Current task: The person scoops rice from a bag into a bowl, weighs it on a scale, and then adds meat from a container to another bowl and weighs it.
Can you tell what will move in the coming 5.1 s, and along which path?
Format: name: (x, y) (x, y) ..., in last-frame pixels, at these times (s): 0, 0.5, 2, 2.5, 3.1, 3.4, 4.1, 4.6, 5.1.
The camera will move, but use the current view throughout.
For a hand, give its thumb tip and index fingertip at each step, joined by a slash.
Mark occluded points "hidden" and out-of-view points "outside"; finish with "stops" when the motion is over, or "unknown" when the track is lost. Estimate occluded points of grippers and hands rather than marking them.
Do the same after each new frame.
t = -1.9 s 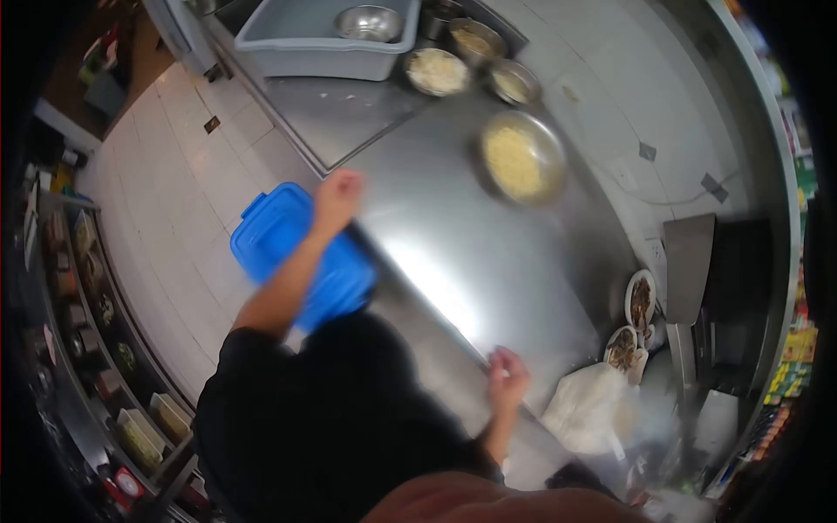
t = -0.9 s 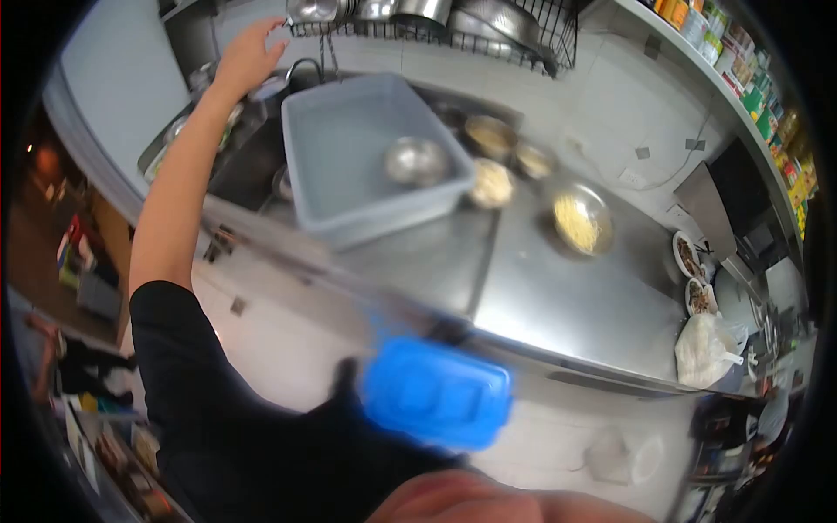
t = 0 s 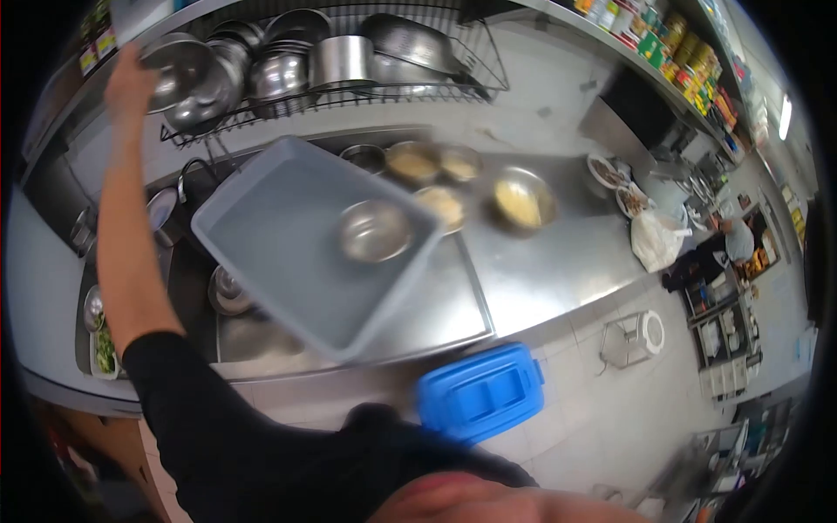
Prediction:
steel mixing bowl: (173, 72) (403, 361) (668, 241) (650, 263) (673, 241) (670, 238) (668, 228) (663, 230) (645, 215)
white slotted rice paddle: hidden hidden (664, 232) (668, 236) (663, 242) (668, 242) (678, 237) (679, 216) (662, 230)
left hand: (141, 68)/(136, 46) (400, 319)/(391, 305) (664, 246)/(668, 242) (655, 261)/(647, 258) (669, 239)/(670, 244) (668, 241)/(668, 244) (666, 238)/(660, 225) (660, 237)/(653, 227) (648, 234)/(638, 226)
right hand: (491, 478)/(486, 479) (532, 429)/(528, 430) (669, 236)/(669, 235) (674, 236)/(674, 235) (669, 244)/(668, 246) (672, 241)/(673, 244) (681, 236)/(681, 238) (687, 225)/(685, 221) (668, 232)/(667, 231)

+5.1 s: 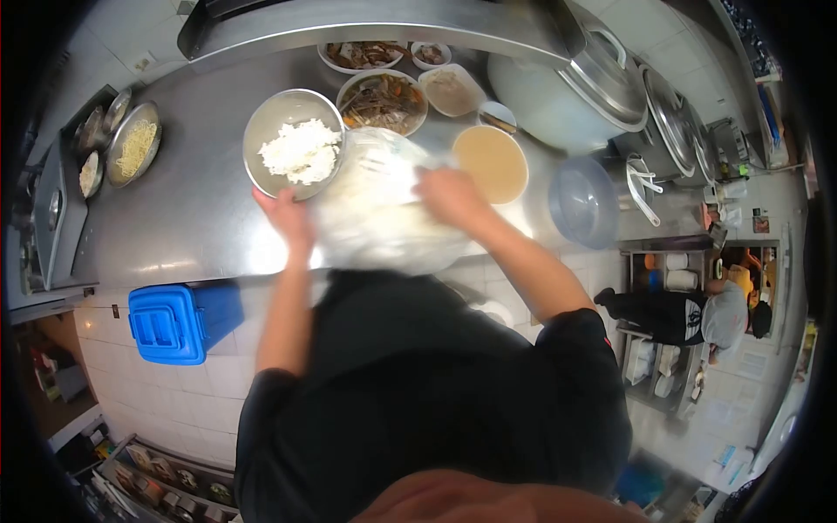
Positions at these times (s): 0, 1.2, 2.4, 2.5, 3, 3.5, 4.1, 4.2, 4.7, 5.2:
steel mixing bowl: (294, 144) (309, 133) (331, 164) (331, 163) (316, 143) (318, 128) (322, 159) (338, 165) (326, 165) (284, 196)
white slotted rice paddle: (396, 180) (377, 199) (361, 158) (351, 170) (388, 193) (391, 202) (427, 162) (379, 151) (327, 169) (365, 160)
left hand: (288, 192)/(264, 173) (302, 175)/(291, 157) (301, 197)/(286, 154) (301, 196)/(285, 155) (298, 185)/(275, 156) (306, 176)/(277, 151) (294, 197)/(268, 159) (304, 200)/(281, 158) (290, 199)/(272, 153) (259, 241)/(235, 201)
right hand: (423, 189)/(430, 185) (393, 202)/(399, 202) (436, 192)/(409, 153) (437, 196)/(404, 160) (412, 203)/(411, 188) (416, 215)/(407, 203) (473, 198)/(465, 162) (446, 193)/(421, 155) (416, 201)/(379, 160) (478, 220)/(428, 172)

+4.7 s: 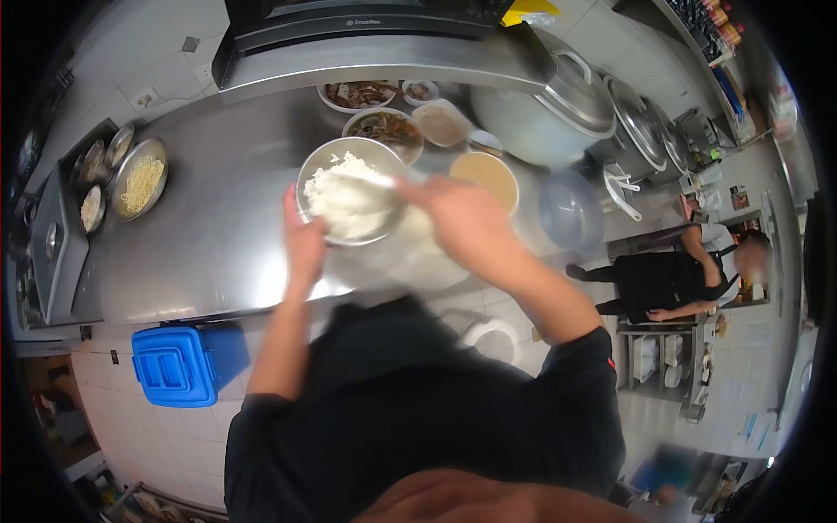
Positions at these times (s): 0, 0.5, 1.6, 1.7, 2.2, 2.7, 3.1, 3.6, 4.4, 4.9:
steel mixing bowl: (351, 191) (314, 219) outside outside outside outside outside outside outside (173, 495)
white slotted rice paddle: (366, 187) (402, 177) hidden hidden hidden hidden hidden hidden hidden hidden
left hand: (320, 222)/(299, 181) (292, 261)/(263, 226) outside outside outside outside outside outside outside (173, 493)/(173, 492)
right hand: (443, 210)/(411, 177) (496, 218)/(455, 183) (238, 382)/(238, 381) (225, 389)/(226, 387) (146, 469)/(148, 470) outside outside (178, 496)/(176, 492) (109, 494)/(110, 493) (124, 498)/(126, 497)

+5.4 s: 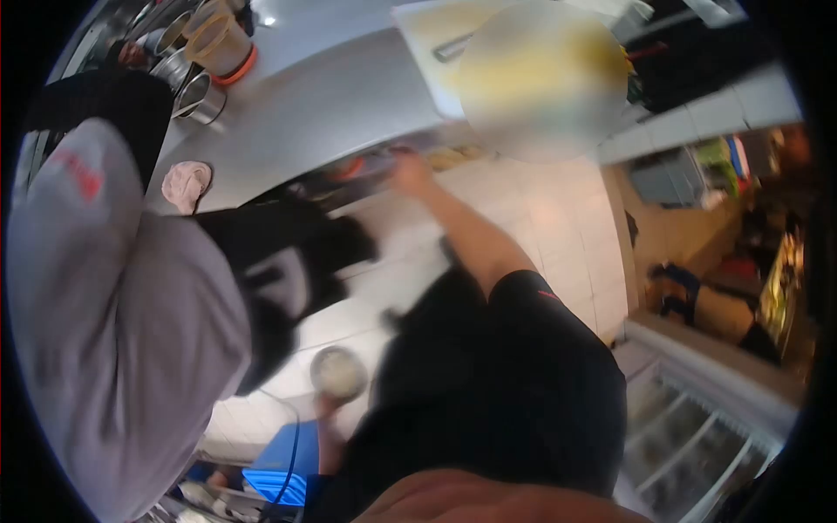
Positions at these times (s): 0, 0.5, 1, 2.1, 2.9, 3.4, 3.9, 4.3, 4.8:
steel mixing bowl: (337, 374) (410, 227) (401, 198) (306, 423) (222, 360) (226, 317) (225, 313) (228, 310) (230, 284)
left hand: (334, 394)/(332, 390) (399, 253)/(393, 247) (390, 218)/(385, 210) (321, 439)/(313, 435) (223, 384)/(221, 375) (217, 334)/(217, 326) (214, 321)/(216, 315) (216, 322)/(218, 313) (219, 297)/(220, 288)
right hand: (393, 189)/(397, 165) (381, 179)/(376, 165) (384, 167)/(376, 155) (301, 431)/(303, 426) (184, 294)/(186, 285) (266, 317)/(269, 310) (251, 300)/(247, 295) (239, 261)/(236, 254) (232, 219)/(232, 211)

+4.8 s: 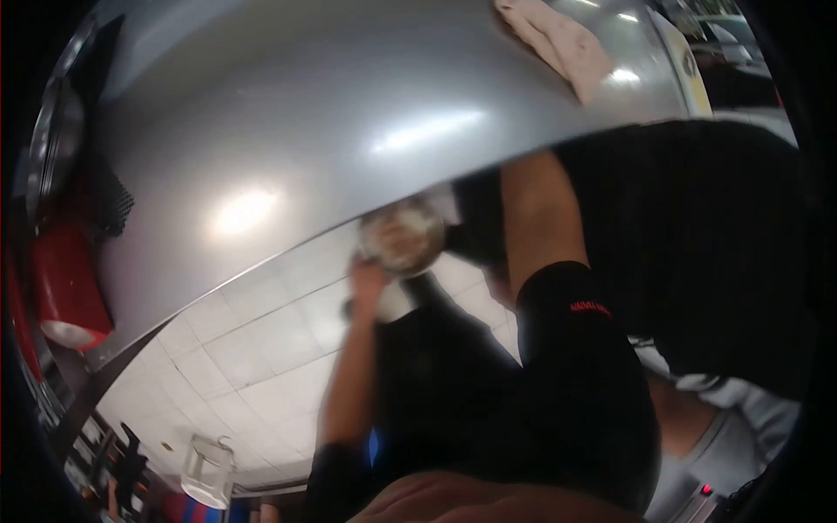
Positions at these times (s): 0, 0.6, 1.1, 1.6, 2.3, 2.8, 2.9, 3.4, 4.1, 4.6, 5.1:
steel mixing bowl: (402, 237) (423, 205) (408, 220) (409, 218) (411, 216) (430, 202) (428, 208) (487, 374) outside outside hidden
pink cloth: (556, 42) (556, 42) (556, 42) (556, 42) (556, 42) (556, 42) (556, 42) (556, 42) (556, 42) (557, 51) outside
left hand: (374, 262)/(371, 245) (395, 227)/(389, 210) (386, 240)/(382, 225) (382, 243)/(379, 229) (385, 233)/(381, 218) (403, 217)/(395, 204) (400, 228)/(394, 212) (425, 385)/(419, 353) (187, 34)/(195, 29) unknown
right hand: (472, 127)/(473, 115) (438, 206)/(440, 193) (421, 198)/(418, 196) (450, 106)/(446, 103) (436, 126)/(436, 112) (447, 179)/(441, 161) (445, 204)/(435, 183) (539, 366)/(534, 345) unknown

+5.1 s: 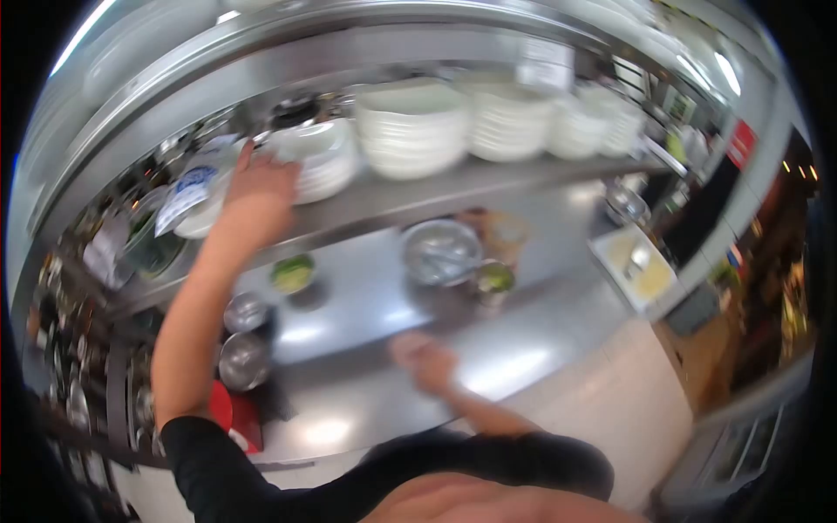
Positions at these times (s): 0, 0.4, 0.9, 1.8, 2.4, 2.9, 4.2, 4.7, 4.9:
pink cloth: (412, 350) (427, 376) (438, 351) (340, 391) (379, 445) (349, 496) (266, 444) stops
white ceramic dish: (311, 146) (291, 242) (358, 292) (364, 270) (364, 270) (364, 270) hidden hidden hidden
empty steel mixing bowl: (243, 361) (243, 361) (243, 361) (271, 370) (395, 459) (354, 463) outside (236, 514) outside
left hand: (282, 188)/(293, 158) (265, 310)/(251, 271) (356, 325)/(361, 315) (285, 408)/(285, 385) (372, 444)/(379, 426) (330, 470)/(323, 449) outside (193, 471)/(198, 471) (206, 464)/(203, 460)
right hand: (419, 369)/(415, 354) (437, 393)/(436, 381) (436, 373)/(431, 354) (350, 401)/(339, 390) (381, 471)/(360, 458) (345, 508)/(331, 485) (272, 490)/(276, 486) (245, 522)/outside outside

